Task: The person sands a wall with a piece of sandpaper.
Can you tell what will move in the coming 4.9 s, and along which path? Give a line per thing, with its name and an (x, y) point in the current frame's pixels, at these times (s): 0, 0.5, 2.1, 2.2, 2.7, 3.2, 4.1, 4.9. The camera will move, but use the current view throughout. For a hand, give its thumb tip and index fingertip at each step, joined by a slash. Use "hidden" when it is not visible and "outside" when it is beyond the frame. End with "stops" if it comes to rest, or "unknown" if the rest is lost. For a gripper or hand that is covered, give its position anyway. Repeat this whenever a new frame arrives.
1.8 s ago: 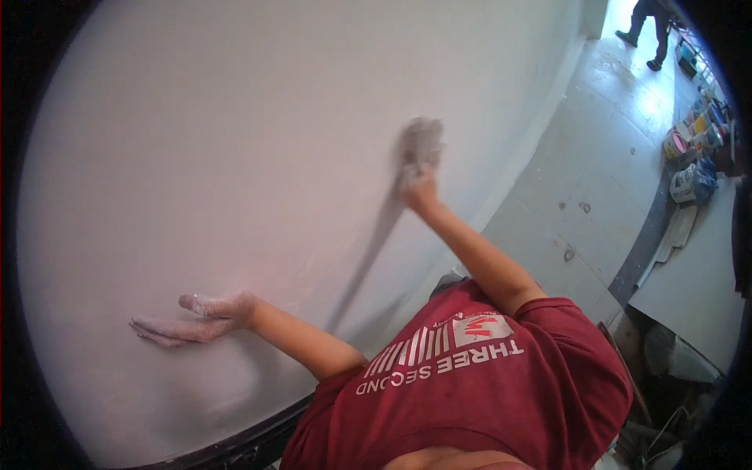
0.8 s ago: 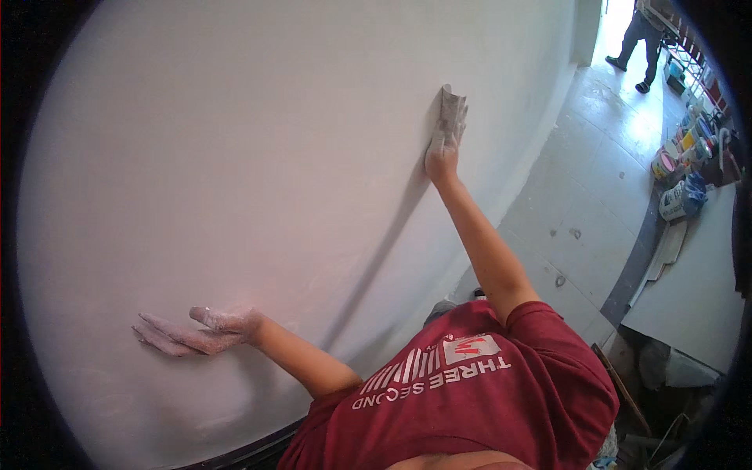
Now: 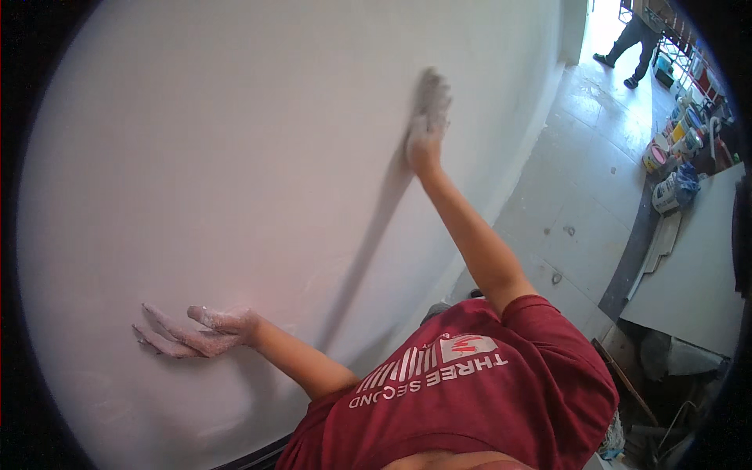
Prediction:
dusty grey folded sandpaper: (434, 93) (442, 51) (457, 318) (463, 297) (654, 166) (596, 92) (469, 177) (434, 258)
left hand: (193, 318)/(147, 304) (193, 313)/(146, 301) (444, 319)/(445, 304) (438, 307)/(438, 289) (223, 288)/(216, 276) (234, 274)/(209, 264) (310, 275)/(299, 257) (420, 265)/(401, 236)
right hand: (414, 119)/(429, 88) (417, 77)/(428, 53) (476, 330)/(473, 328) (483, 313)/(477, 310) (632, 157)/(627, 150) (589, 105)/(586, 96) (464, 177)/(460, 183) (460, 243)/(427, 243)

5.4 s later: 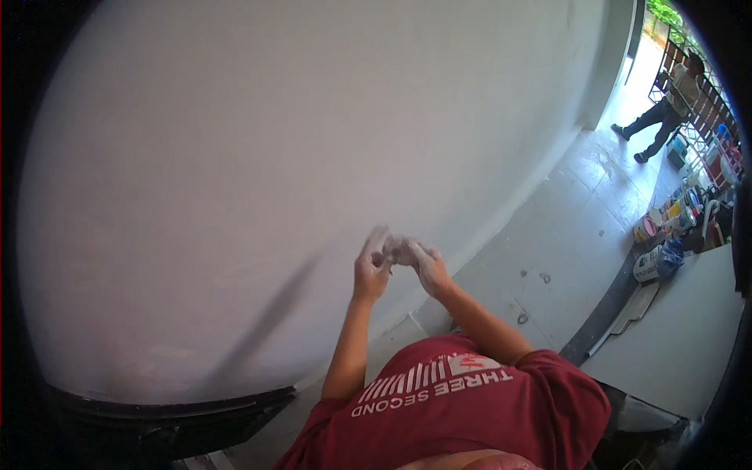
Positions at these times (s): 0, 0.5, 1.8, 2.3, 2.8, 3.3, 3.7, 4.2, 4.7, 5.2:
dusty grey folded sandpaper: (399, 249) (439, 157) (408, 157) (390, 195) (405, 151) (432, 143) (431, 131) (432, 130) (431, 134) (443, 141)
left hand: (397, 252)/(381, 230) (315, 176)/(306, 173) (320, 183)/(317, 190) (321, 182)/(320, 188) (200, 236)/(191, 228) (233, 214)/(217, 224) (237, 209)/(219, 213) (247, 209)/(228, 214) stops
right hand: (409, 242)/(397, 239) (425, 159)/(445, 145) (395, 180)/(401, 142) (386, 205)/(372, 187) (389, 160)/(401, 132) (422, 143)/(438, 120) (428, 123)/(445, 107) (425, 128)/(443, 113) (421, 120)/(439, 105) (429, 124)/(445, 109)

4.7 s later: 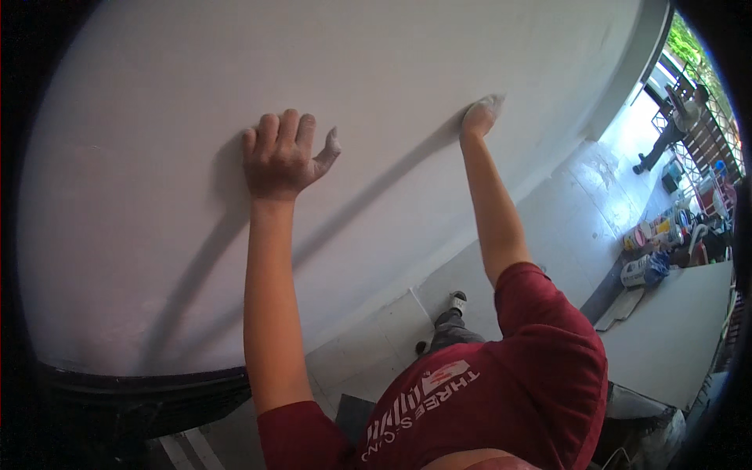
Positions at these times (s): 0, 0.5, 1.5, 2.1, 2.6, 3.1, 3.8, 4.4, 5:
dusty grey folded sandpaper: (491, 107) (494, 117) (440, 281) (493, 316) (506, 299) (588, 154) (446, 196) (458, 356) (418, 366)
left hand: (327, 127)/(300, 127) (327, 125)/(301, 128) (319, 166)/(308, 181) (488, 307)/(486, 311) (483, 306)/(475, 293) (381, 286)/(379, 281) (403, 276)/(409, 274) (466, 355)/(458, 342) (423, 360)/(428, 360)
right hand: (487, 92)/(502, 83) (485, 98)/(500, 89) (450, 273)/(434, 276) (502, 323)/(502, 317) (512, 317)/(507, 313) (573, 146)/(572, 140) (454, 217)/(449, 214) (464, 375)/(462, 369) (427, 383)/(429, 377)

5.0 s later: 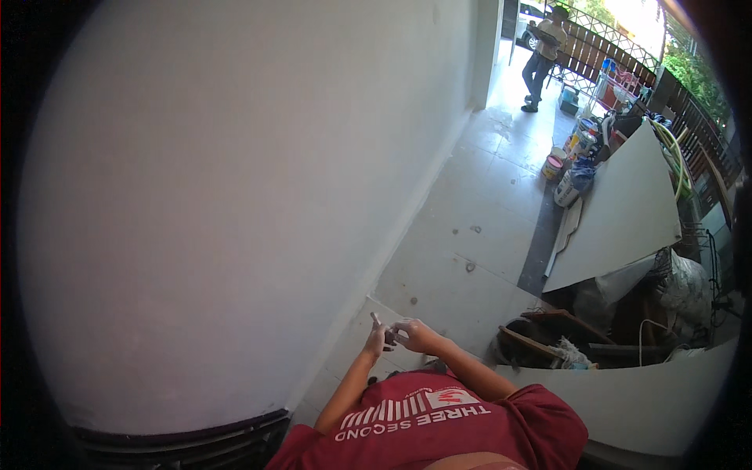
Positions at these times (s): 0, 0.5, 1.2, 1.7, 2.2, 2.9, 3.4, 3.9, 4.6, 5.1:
dusty grey folded sandpaper: (381, 328) (314, 338) (339, 245) (295, 174) (285, 187) (313, 174) (344, 225) (388, 235) (306, 305) (290, 322)
left hand: (383, 321)/(391, 323) (313, 332)/(326, 329) (306, 263)/(307, 259) (193, 257)/(157, 259) (191, 262)/(157, 261) (190, 263)/(156, 265) (193, 267)/(160, 267) (201, 263)/(171, 259) (292, 309)/(293, 302) (281, 322)/(278, 316)
right hand: (395, 337)/(395, 332) (324, 363)/(315, 334) (336, 257)/(335, 236) (284, 180)/(297, 159) (278, 193)/(282, 172) (301, 172)/(319, 158) (342, 214)/(341, 223) (390, 232)/(382, 230) (301, 303)/(295, 303) (291, 325)/(286, 320)

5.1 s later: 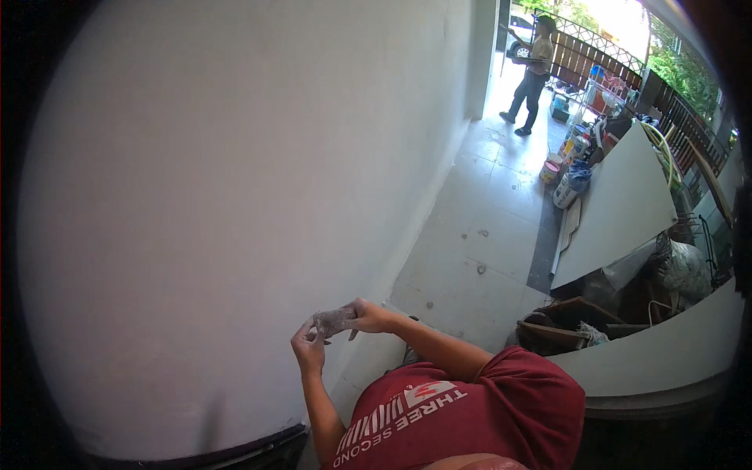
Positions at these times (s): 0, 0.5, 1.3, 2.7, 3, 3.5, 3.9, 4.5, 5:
dusty grey folded sandpaper: (334, 321) (337, 315) (334, 316) (325, 267) (337, 229) (326, 188) (326, 182) (339, 179) (328, 191)
left hand: (324, 322)/(318, 316) (326, 320)/(315, 308) (323, 316)/(315, 305) (315, 267)/(313, 260) (311, 248)/(305, 241) (215, 272)/(206, 268) (211, 278)/(214, 280) (210, 269)/(215, 277) (210, 271)/(214, 280)
right hand: (337, 324)/(329, 319) (346, 314)/(334, 290) (346, 313)/(337, 311) (330, 265)/(319, 267) (341, 231)/(333, 226) (314, 200)/(324, 174) (319, 193)/(325, 167) (327, 191)/(341, 172) (324, 195)/(326, 173)

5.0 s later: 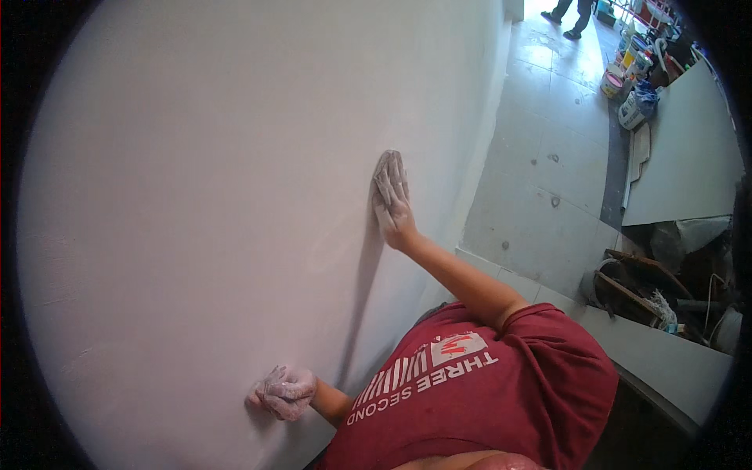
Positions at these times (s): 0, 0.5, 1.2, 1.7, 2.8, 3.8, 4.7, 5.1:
dusty grey folded sandpaper: (389, 177) (415, 137) (382, 185) (427, 163) (416, 244) (409, 235) (353, 200) (324, 212)
left hand: (278, 394)/(282, 378) (280, 391)/(282, 377) (280, 388)/(282, 376) (275, 387)/(284, 374) (293, 365)/(289, 338) (277, 390)/(258, 386) (175, 370)/(127, 388) (175, 372)/(130, 394)
right hand: (384, 182)/(381, 153) (400, 152)/(405, 125) (370, 204)/(369, 175) (421, 166)/(425, 146) (429, 230)/(411, 228) (417, 226)/(396, 220) (324, 227)/(331, 188) (315, 228)/(316, 186)

